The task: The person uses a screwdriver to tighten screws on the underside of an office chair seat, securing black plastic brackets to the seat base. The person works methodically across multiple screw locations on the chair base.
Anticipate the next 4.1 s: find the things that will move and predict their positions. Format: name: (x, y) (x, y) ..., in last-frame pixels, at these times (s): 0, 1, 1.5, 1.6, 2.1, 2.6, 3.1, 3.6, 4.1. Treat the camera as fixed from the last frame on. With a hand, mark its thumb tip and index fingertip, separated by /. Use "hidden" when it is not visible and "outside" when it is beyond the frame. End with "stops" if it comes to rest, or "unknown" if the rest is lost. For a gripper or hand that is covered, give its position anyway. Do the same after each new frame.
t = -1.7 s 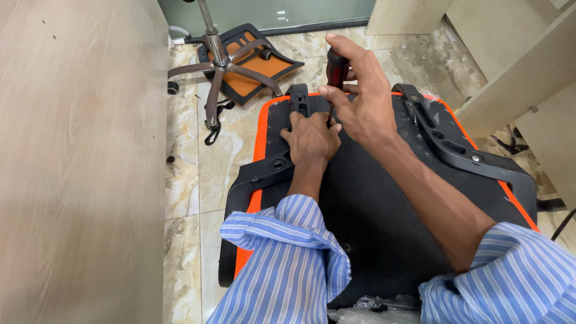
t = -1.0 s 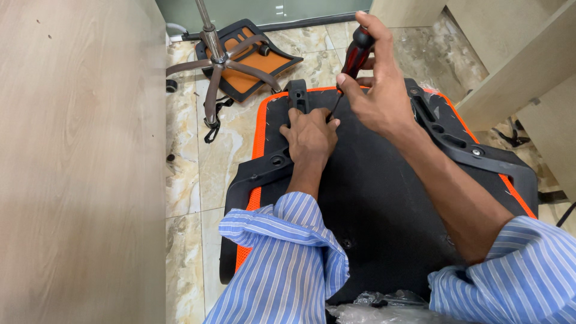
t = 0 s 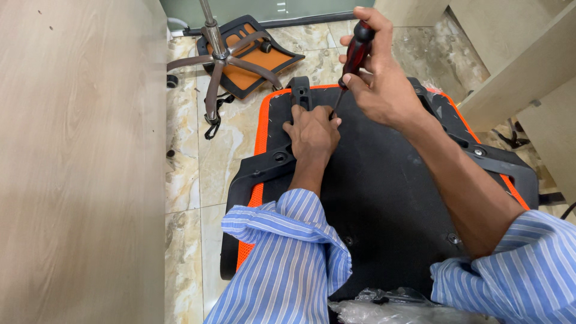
red and black screwdriver: (353, 61) (359, 71) (342, 79) (340, 80) (341, 74) (349, 78) (336, 75) (337, 67) (340, 63)
left hand: (340, 121)/(333, 118) (341, 121)/(332, 117) (341, 121)/(329, 123) (337, 121)/(326, 125) (331, 123)/(325, 118) (321, 123)/(315, 122) (318, 124)/(313, 126) (326, 121)/(320, 124) (331, 127)/(321, 124)
right hand: (346, 79)/(355, 13) (338, 76)/(350, 48) (328, 101)/(342, 81) (325, 100)/(338, 82) (321, 95)/(341, 75) (325, 97)/(337, 74) (321, 94)/(328, 68) (317, 85)/(362, 32) (323, 75)/(355, 19)

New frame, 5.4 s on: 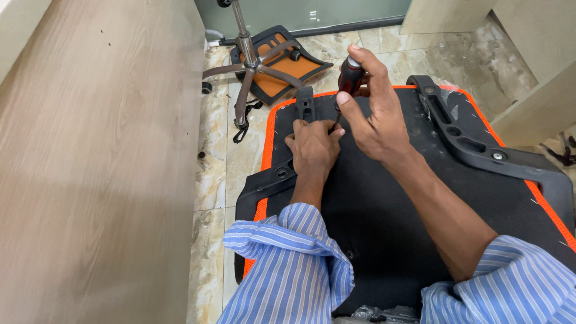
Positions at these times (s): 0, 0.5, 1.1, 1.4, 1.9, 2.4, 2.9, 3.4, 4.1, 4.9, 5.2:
red and black screwdriver: (347, 86) (357, 84) (353, 89) (369, 84) (366, 85) (365, 81) (358, 89) (371, 82) (373, 82) (369, 86) (366, 84)
right hand: (340, 98)/(355, 55) (346, 92)/(365, 53) (360, 87)/(366, 58) (365, 78)/(390, 51) (354, 85)/(381, 53) (363, 84)/(379, 55) (364, 88)/(369, 61) (369, 81)/(392, 48) (362, 88)/(390, 55) (357, 99)/(379, 55) (347, 100)/(375, 54)

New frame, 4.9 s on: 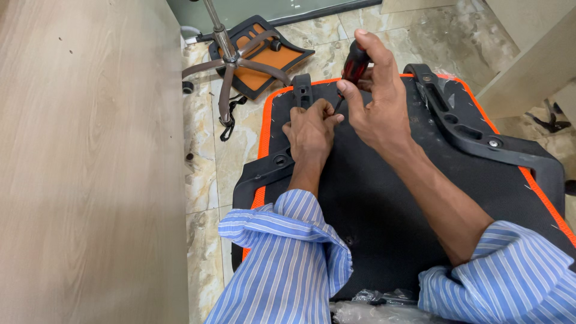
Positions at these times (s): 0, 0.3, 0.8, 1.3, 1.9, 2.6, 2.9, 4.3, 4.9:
left hand: (343, 117)/(332, 118) (338, 114)/(333, 114) (333, 115)/(334, 114) (337, 116)/(333, 121) (337, 118)/(331, 116) (338, 124)/(332, 117) (336, 124)/(331, 112) (330, 127)/(332, 112) (331, 129)/(333, 114)
right hand: (341, 85)/(360, 37) (331, 87)/(356, 36) (350, 78)/(371, 23) (336, 82)/(355, 38) (338, 75)/(360, 35) (352, 75)/(380, 30) (345, 82)/(377, 28) (344, 77)/(366, 26) (338, 79)/(359, 23)

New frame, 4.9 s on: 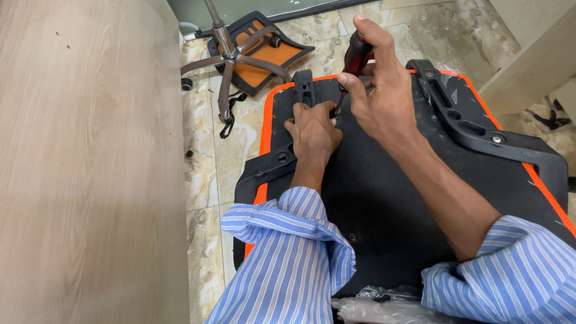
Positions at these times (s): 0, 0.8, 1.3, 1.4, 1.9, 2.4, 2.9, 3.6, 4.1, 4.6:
red and black screwdriver: (353, 65) (359, 60) (366, 62) (372, 62) (362, 65) (356, 67) (347, 68) (351, 65) (356, 60) (346, 58)
left hand: (333, 127)/(334, 112) (336, 125)/(336, 112) (338, 128)/(338, 115) (338, 128)/(338, 114) (346, 124)/(337, 112) (347, 122)/(338, 116) (347, 122)/(338, 115) (346, 118)/(337, 114) (343, 120)/(337, 117) (342, 122)/(335, 114)
right hand: (341, 76)/(362, 19) (356, 71)/(370, 17) (354, 71)/(378, 18) (358, 69)/(391, 17) (346, 72)/(377, 18) (342, 76)/(371, 25) (338, 77)/(368, 33) (342, 73)/(362, 33) (349, 65)/(372, 22) (344, 65)/(353, 8)

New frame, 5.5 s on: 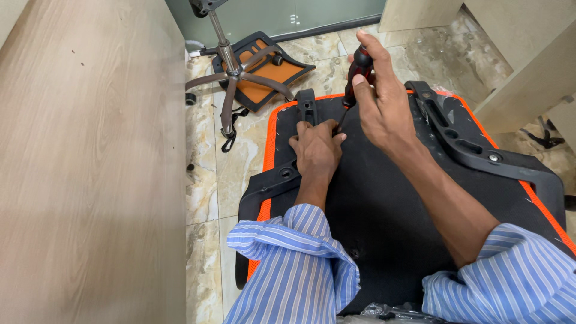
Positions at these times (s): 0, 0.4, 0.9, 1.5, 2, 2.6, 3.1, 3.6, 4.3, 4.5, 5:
red and black screwdriver: (355, 79) (361, 78) (349, 78) (335, 79) (304, 84) (288, 101) (289, 103) (300, 102) (296, 106) (296, 109) (302, 102)
left hand: (346, 137)/(336, 127) (344, 139)/(335, 129) (341, 139)/(332, 133) (323, 144)/(314, 138) (309, 149)/(298, 144) (297, 153)/(296, 139) (306, 148)/(301, 144) (313, 153)/(301, 142) (303, 147)/(298, 144) (308, 146)/(298, 147) (307, 143)/(300, 144)
right hand: (358, 82)/(363, 36) (342, 84)/(377, 40) (357, 77)/(364, 38) (344, 80)/(354, 30) (308, 83)/(305, 43) (286, 96)/(273, 63) (283, 93)/(275, 65) (296, 92)/(290, 62) (296, 120)/(292, 69) (287, 127)/(288, 82) (297, 109)/(304, 67)

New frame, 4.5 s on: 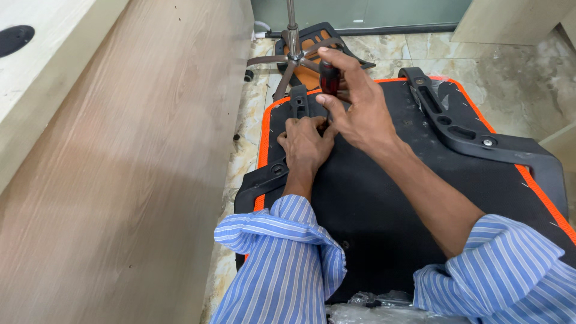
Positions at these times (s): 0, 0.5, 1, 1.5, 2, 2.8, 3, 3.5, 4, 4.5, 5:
red and black screwdriver: (328, 83) (336, 78) (341, 80) (343, 76) (336, 80) (355, 73) (365, 69) (379, 73) (380, 70) (385, 71) (366, 77)
left hand: (338, 128)/(328, 129) (337, 125)/(331, 127) (336, 124)/(335, 126) (336, 131)/(328, 126) (339, 131)/(333, 131) (362, 127)/(358, 122) (366, 123)/(359, 120) (367, 129)/(360, 127) (363, 130)/(360, 122) (370, 128)/(362, 122) (369, 128)/(362, 121)
right hand: (318, 101)/(325, 55) (330, 85)/(342, 43) (333, 87)/(347, 44) (335, 84)/(353, 35) (322, 93)/(335, 48) (350, 83)/(359, 44) (354, 74)/(367, 39) (375, 64)/(392, 37) (378, 56)/(392, 31) (381, 66)/(396, 34) (360, 93)/(364, 41)

